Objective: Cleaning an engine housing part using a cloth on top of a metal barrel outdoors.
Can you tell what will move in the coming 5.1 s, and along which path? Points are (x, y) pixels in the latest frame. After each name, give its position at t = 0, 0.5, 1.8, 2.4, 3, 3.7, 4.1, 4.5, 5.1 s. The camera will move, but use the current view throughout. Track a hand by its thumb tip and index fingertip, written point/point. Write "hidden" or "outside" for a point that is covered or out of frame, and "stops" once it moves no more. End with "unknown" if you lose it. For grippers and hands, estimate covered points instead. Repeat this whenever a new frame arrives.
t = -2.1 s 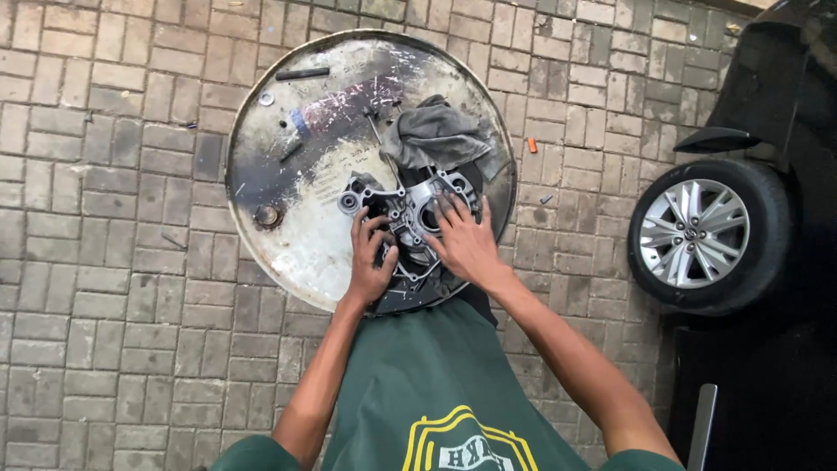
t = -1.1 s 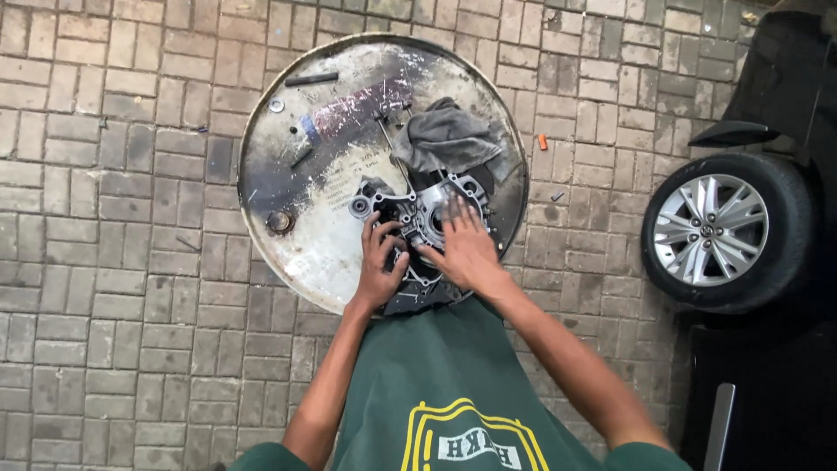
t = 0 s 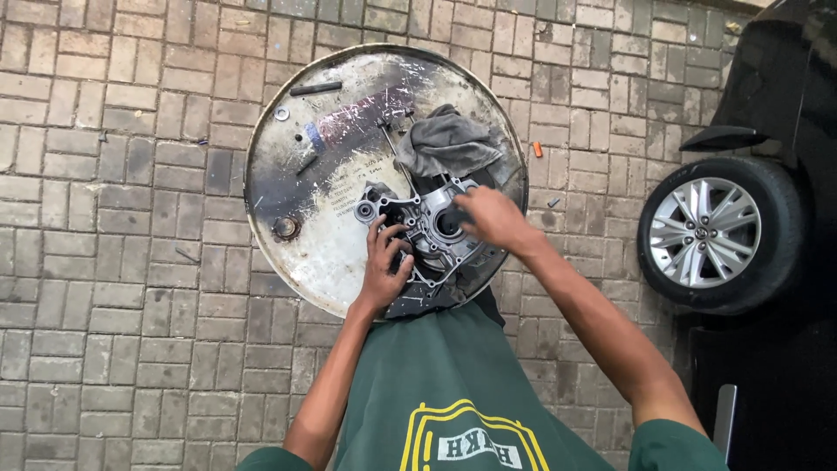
small grey scouring cloth: (462, 205) (459, 199) (467, 206) (468, 218) (469, 217) (468, 224) (466, 221) (466, 220) (460, 213)
left hand: (413, 256)/(410, 252) (412, 254)/(410, 252) (416, 225)/(414, 222) stops
right hand: (465, 232)/(458, 210) (462, 219)/(455, 209) (468, 228)/(463, 207) (466, 230)/(464, 206) (430, 256)/(462, 217) (430, 267)/(461, 227) (426, 264)/(459, 224) (424, 263)/(457, 224) (423, 253)/(452, 212)

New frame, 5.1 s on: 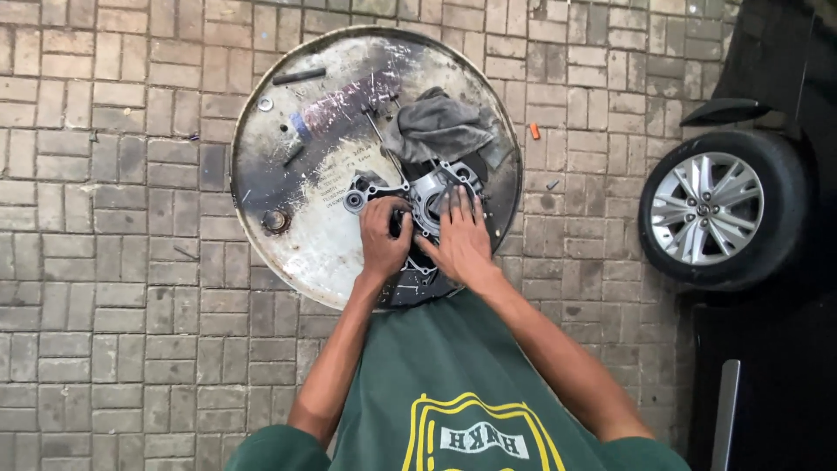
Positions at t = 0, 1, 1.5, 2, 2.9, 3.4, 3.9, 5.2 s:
right hand: (416, 242)/(444, 199) (415, 247)/(444, 209) (439, 219)/(450, 203) (445, 224)/(446, 208) (445, 217)/(443, 202) (451, 221)/(445, 205) (452, 219)/(449, 208) (434, 219)/(436, 213)

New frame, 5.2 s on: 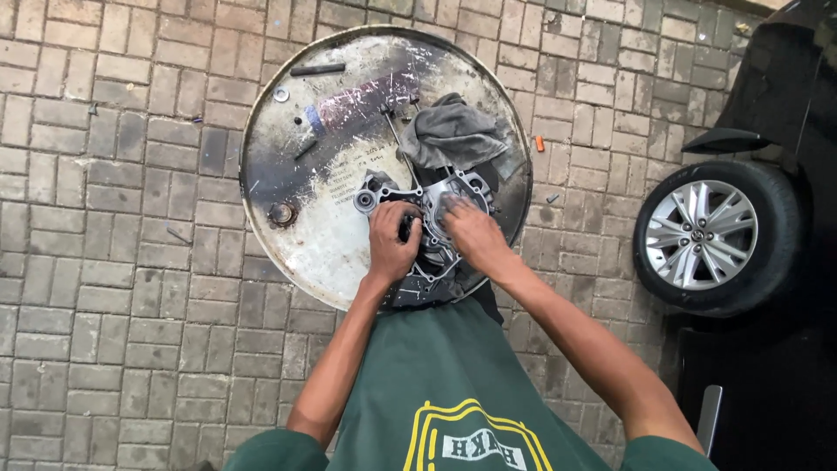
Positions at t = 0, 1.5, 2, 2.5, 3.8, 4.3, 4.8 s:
small grey scouring cloth: (450, 204) (464, 212) (465, 210) (460, 206) (483, 213) (470, 216) (469, 233)
right hand: (443, 226)/(444, 220) (453, 232)/(452, 220) (452, 228)/(452, 218) (446, 224)/(448, 218) (471, 230)/(478, 216) (459, 239)/(461, 227) (455, 253)/(465, 231)

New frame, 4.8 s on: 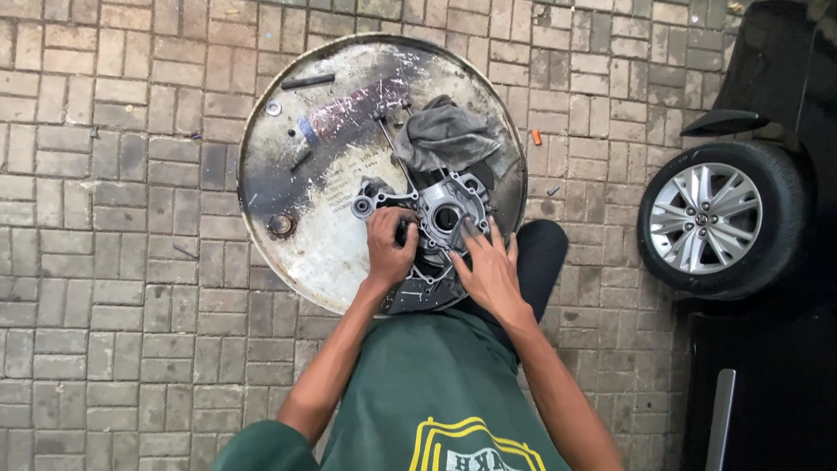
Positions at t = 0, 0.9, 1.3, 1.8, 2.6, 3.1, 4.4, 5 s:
small grey scouring cloth: (464, 233) (465, 231) (464, 229) (469, 217) (470, 214) (462, 216) (451, 228) (454, 215)
right hand: (452, 254)/(461, 231) (434, 259)/(452, 239) (430, 262)/(450, 235) (437, 254)/(457, 223) (419, 245)/(454, 217) (417, 251)/(451, 220) (420, 259)/(433, 213) (416, 242)/(436, 196)

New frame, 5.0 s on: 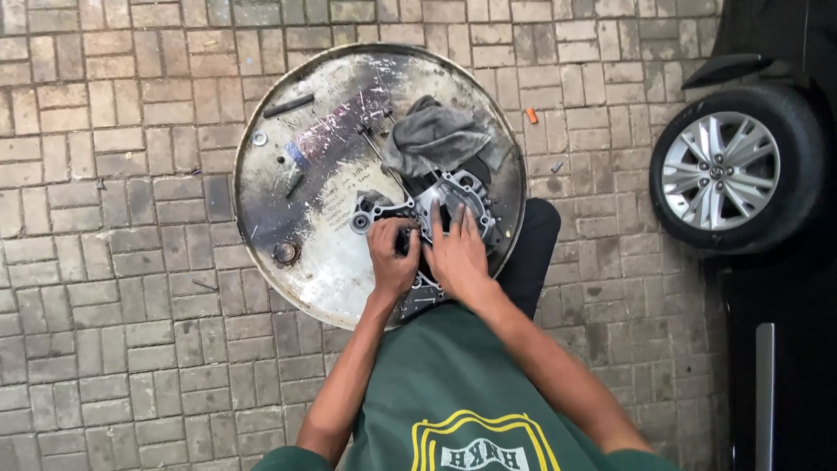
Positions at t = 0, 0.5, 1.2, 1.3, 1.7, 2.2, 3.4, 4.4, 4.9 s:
small grey scouring cloth: (455, 217) (449, 224) (455, 236) (455, 231) (454, 232) (452, 218) (456, 211) (455, 212) (453, 204)
right hand: (422, 250)/(434, 201) (418, 256)/(427, 210) (428, 276)/(448, 227) (424, 270)/(444, 221) (431, 269)/(442, 224) (421, 256)/(443, 211) (423, 253)/(445, 208) (419, 262)/(445, 213) (417, 255)/(439, 204)

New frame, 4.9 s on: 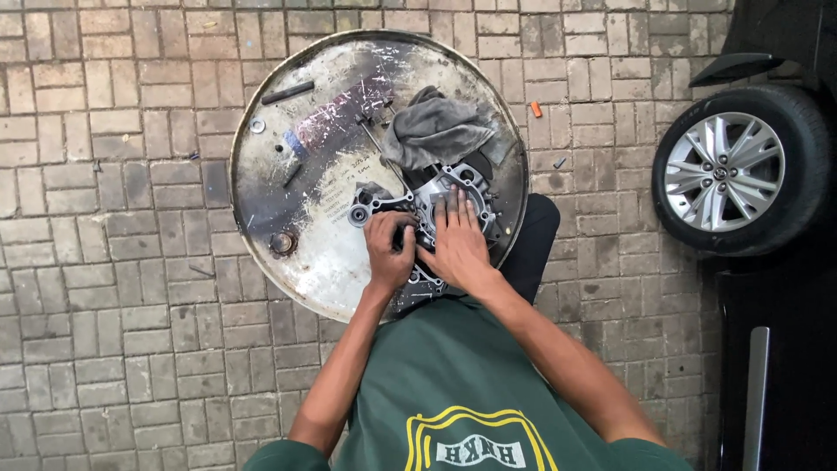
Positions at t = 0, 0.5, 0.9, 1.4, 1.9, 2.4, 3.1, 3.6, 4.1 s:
small grey scouring cloth: (452, 200) (456, 208) (455, 205) (460, 217) (460, 223) (461, 221) (466, 197) (476, 199) (466, 202)
right hand: (414, 251)/(439, 199) (417, 256)/(446, 207) (419, 253)/(445, 202) (428, 262)/(452, 217) (424, 272)/(449, 224) (424, 267)/(452, 221) (455, 221)/(460, 196) (471, 219)/(461, 209) (469, 218)/(463, 205)

